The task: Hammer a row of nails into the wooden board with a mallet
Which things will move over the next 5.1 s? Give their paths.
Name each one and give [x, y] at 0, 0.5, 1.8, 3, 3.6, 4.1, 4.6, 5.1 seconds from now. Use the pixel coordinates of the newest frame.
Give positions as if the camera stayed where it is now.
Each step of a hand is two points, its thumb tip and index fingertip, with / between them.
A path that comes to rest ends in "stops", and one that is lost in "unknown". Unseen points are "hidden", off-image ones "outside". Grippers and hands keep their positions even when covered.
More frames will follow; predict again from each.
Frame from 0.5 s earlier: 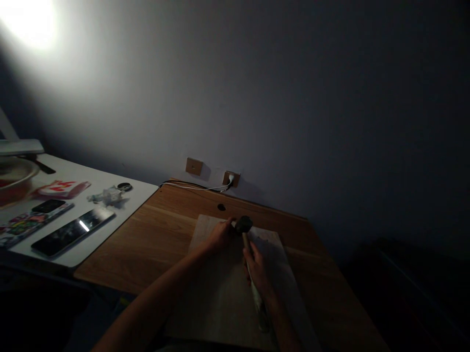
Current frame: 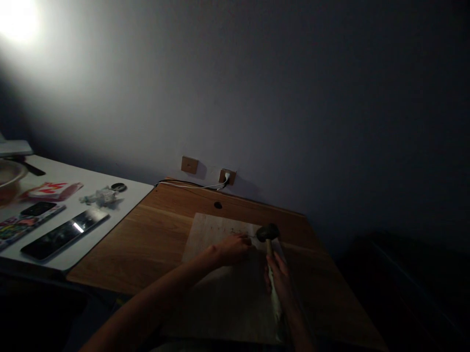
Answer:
black-headed mallet with pale handle: [271, 266] [276, 273] [250, 260] [241, 254] [238, 254] [255, 262] [271, 269] [257, 263]
left hand: [246, 255]/[250, 255] [252, 253]/[254, 258] [219, 231]/[225, 230] [220, 230]/[229, 223] [219, 230]/[225, 218] [227, 236]/[231, 225] [249, 261]/[248, 265] [214, 229]/[221, 229]
right hand: [266, 253]/[264, 252] [273, 259]/[269, 258] [243, 248]/[244, 254] [234, 243]/[233, 245] [231, 243]/[230, 243] [248, 245]/[248, 249] [266, 254]/[267, 251] [250, 248]/[251, 254]

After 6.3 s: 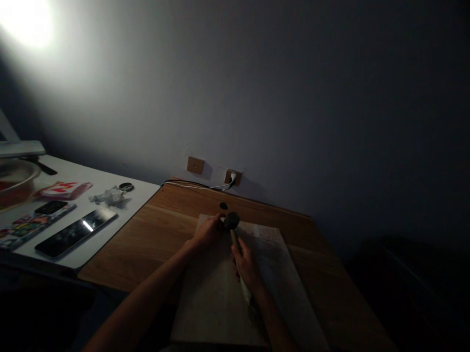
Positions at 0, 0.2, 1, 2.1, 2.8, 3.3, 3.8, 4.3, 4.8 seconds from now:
black-headed mallet with pale handle: [238, 255] [238, 255] [281, 267] [234, 253] [246, 265] [267, 285] stops
left hand: [220, 231]/[226, 218] [220, 231]/[226, 218] [253, 258]/[254, 262] [213, 228]/[221, 216] [214, 230]/[219, 218] [213, 228]/[217, 223] [210, 234]/[213, 234] [217, 225]/[220, 230] [222, 226]/[220, 223]
right hand: [231, 244]/[229, 244] [231, 244]/[229, 241] [276, 249]/[275, 258] [228, 242]/[227, 246] [239, 251]/[239, 255] [262, 271]/[263, 274] [271, 271]/[273, 279] [265, 235]/[265, 237] [268, 218]/[265, 230]

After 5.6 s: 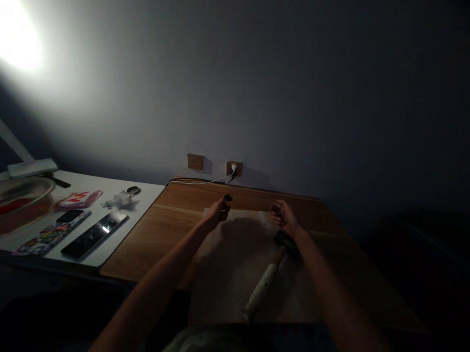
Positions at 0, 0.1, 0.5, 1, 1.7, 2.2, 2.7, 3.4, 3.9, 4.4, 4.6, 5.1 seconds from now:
light wooden board: [245, 260] [245, 260] [245, 260] [245, 260] [245, 260] [245, 260] [245, 260] [247, 260] [234, 250] [193, 236] [187, 235] [201, 240]
bunch of small nails: hidden hidden hidden hidden hidden [246, 225] [250, 228] [209, 225] [172, 222] stops
left hand: [228, 203]/[230, 211] [231, 208]/[230, 215] [237, 220]/[236, 222] [235, 204]/[237, 210] [246, 212]/[246, 217] unknown
right hand: [272, 201]/[270, 212] [260, 208]/[265, 217] [257, 209]/[260, 214] [248, 221]/[252, 222] [254, 208]/[259, 215] [242, 220]/[238, 222] [250, 224]/[240, 220] [319, 274]/[315, 268] [292, 278]/[290, 271] [236, 266]/[233, 256] [231, 265]/[229, 253] [249, 262]/[246, 254]

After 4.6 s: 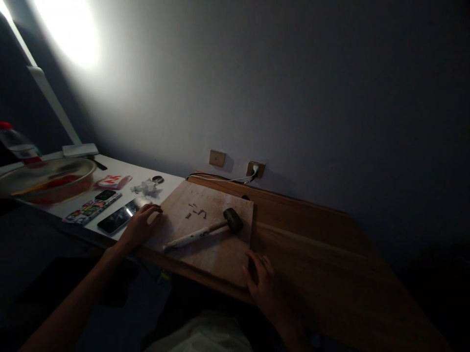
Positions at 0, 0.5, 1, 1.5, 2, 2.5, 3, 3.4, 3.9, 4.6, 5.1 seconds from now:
black-headed mallet with pale handle: [209, 230] [209, 230] [209, 230] [292, 277] [316, 279] [344, 283] [342, 283] [342, 273] [333, 263] [336, 271] [335, 283]
light wooden board: [204, 228] [217, 235] [263, 259] stops
left hand: [162, 216]/[162, 213] [174, 231]/[176, 226] [214, 260]/[220, 255] [253, 243]/[255, 239] [273, 239]/[273, 239] [294, 231]/[296, 235] [292, 232]/[297, 235] [295, 234]/[299, 234] [295, 237]/[301, 227] [280, 246]/[281, 240] [281, 227]/[287, 231]
right hand: [246, 265]/[244, 253] [264, 266]/[261, 258] [323, 294]/[317, 287] [275, 273]/[272, 268] unknown

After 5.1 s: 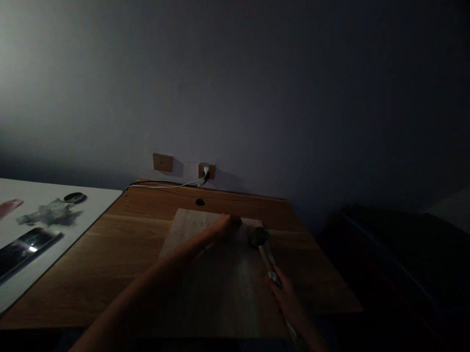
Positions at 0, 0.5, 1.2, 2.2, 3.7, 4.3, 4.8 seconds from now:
black-headed mallet with pale handle: [271, 273] [272, 273] [265, 253] [260, 258] [252, 251] [260, 264] [256, 266]
left hand: [234, 227]/[239, 229] [234, 228]/[239, 229] [236, 228]/[242, 223] [225, 252]/[226, 254] [224, 228]/[228, 220] [216, 247]/[218, 251] [217, 225]/[222, 226]
right hand: [265, 274]/[266, 265] [265, 272]/[266, 264] [257, 252]/[256, 245] [253, 260]/[255, 251] [245, 250]/[245, 244] [252, 265]/[254, 255] [251, 266]/[251, 259]

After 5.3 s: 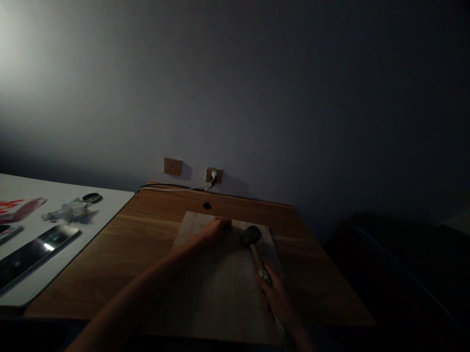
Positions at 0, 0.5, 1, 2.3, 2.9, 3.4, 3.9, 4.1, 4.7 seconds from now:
black-headed mallet with pale handle: [261, 271] [258, 260] [251, 253] [254, 270] [253, 271] [252, 259] [241, 251] [242, 253] [251, 276]
left hand: [226, 230]/[229, 232] [227, 230]/[233, 222] [226, 229]/[233, 222] [218, 225]/[219, 230] [218, 227]/[222, 231] [217, 228]/[224, 227] [216, 229]/[220, 219] [214, 244]/[216, 240] [208, 229]/[212, 231]
right hand: [256, 270]/[256, 265] [250, 262]/[251, 255] [244, 254]/[245, 250] [248, 273]/[247, 264] [248, 273]/[248, 264] [245, 260]/[244, 255] [234, 251]/[234, 244] [234, 254]/[236, 246] [247, 279]/[245, 268]

